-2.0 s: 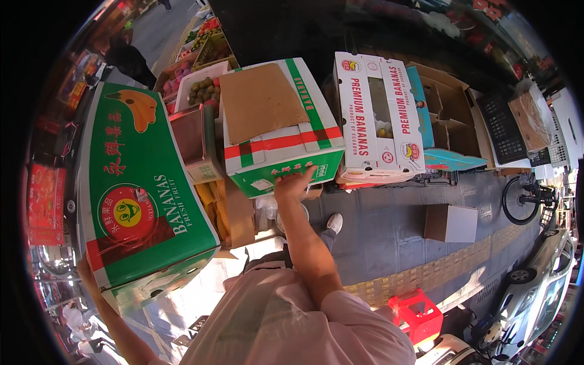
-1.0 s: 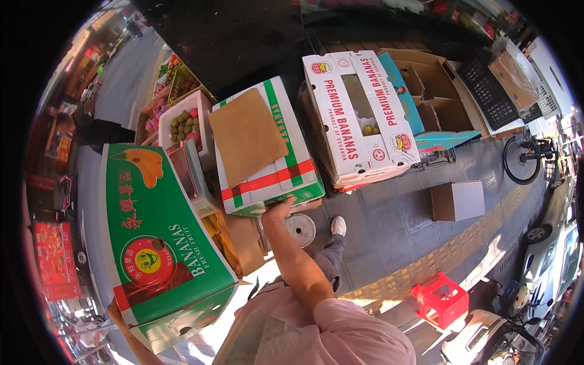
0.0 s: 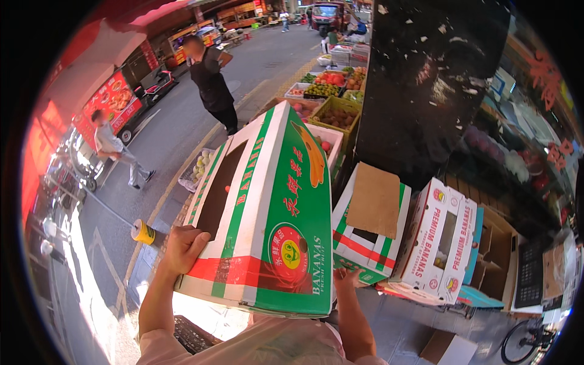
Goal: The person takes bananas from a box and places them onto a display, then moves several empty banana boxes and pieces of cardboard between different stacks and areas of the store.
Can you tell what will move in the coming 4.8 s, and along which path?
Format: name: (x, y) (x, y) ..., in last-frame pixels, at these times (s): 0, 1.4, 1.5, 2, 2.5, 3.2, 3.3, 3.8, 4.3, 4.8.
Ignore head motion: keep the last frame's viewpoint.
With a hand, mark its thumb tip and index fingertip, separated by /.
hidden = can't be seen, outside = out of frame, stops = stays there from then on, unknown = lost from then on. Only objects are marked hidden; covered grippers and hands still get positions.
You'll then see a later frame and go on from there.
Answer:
green banana box lid: (265, 214) (221, 250) (220, 250) (242, 247) (259, 233) (285, 208) (290, 216) (282, 288) (310, 290) (318, 291)
brown cardboard sheet: (375, 200) (362, 208) (359, 208) (363, 209) (363, 223) (370, 222) stops
left hand: (205, 236)/(200, 246) (165, 286)/(164, 303) (163, 287)/(160, 304) (173, 277)/(168, 295) (201, 277)/(196, 294) (291, 273)/(280, 282) (291, 278)/(285, 279) (262, 321)/(258, 310) outside outside
right hand: (358, 268)/(346, 269) (346, 253)/(347, 242) (352, 244)/(355, 229) (365, 237)/(372, 225) (358, 249)/(371, 240) (301, 295)/(297, 259) (301, 299)/(297, 256) (287, 308)/(287, 275) (355, 272)/(351, 266) unknown

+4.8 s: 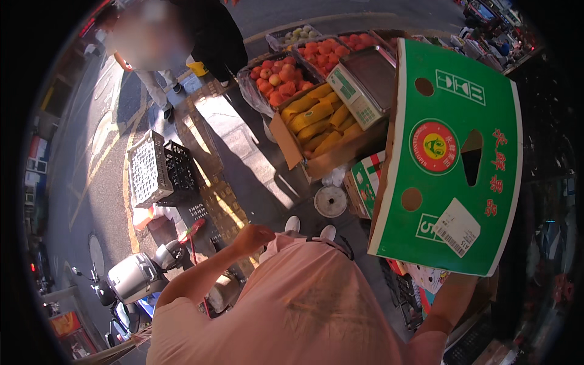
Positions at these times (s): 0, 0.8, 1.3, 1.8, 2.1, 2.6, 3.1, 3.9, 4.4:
green banana box lid: (407, 168) (434, 173) (431, 178) (441, 184) (456, 176) (455, 205) (470, 206) (471, 218) (455, 202)
left hand: (270, 238)/(272, 237) (345, 170)/(368, 172) (382, 200)/(391, 192) (420, 213)/(419, 206) (434, 198)/(437, 190) (414, 194)/(420, 189) (411, 212)/(415, 213) (418, 246)/(433, 229) (396, 230)/(391, 225)

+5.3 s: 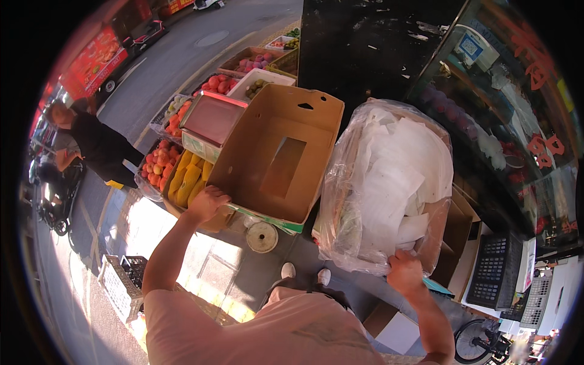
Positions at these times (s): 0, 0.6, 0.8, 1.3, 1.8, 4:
green banana box lid: (278, 157) (295, 166) (295, 166) (295, 166) (295, 166) hidden
plastic-lined brown cardboard box: (385, 187) (383, 186) (389, 173) (389, 173) (389, 173) hidden
left hand: (223, 206)/(226, 201) (242, 222)/(247, 206) (231, 258)/(233, 252) (143, 250)/(145, 250) (109, 233)/(112, 234) (191, 36)/(191, 41)
right hand: (395, 268)/(393, 265) (378, 275)/(383, 248) (282, 240)/(281, 225) (158, 238)/(160, 234) (113, 179)/(116, 177) (187, 38)/(188, 39)

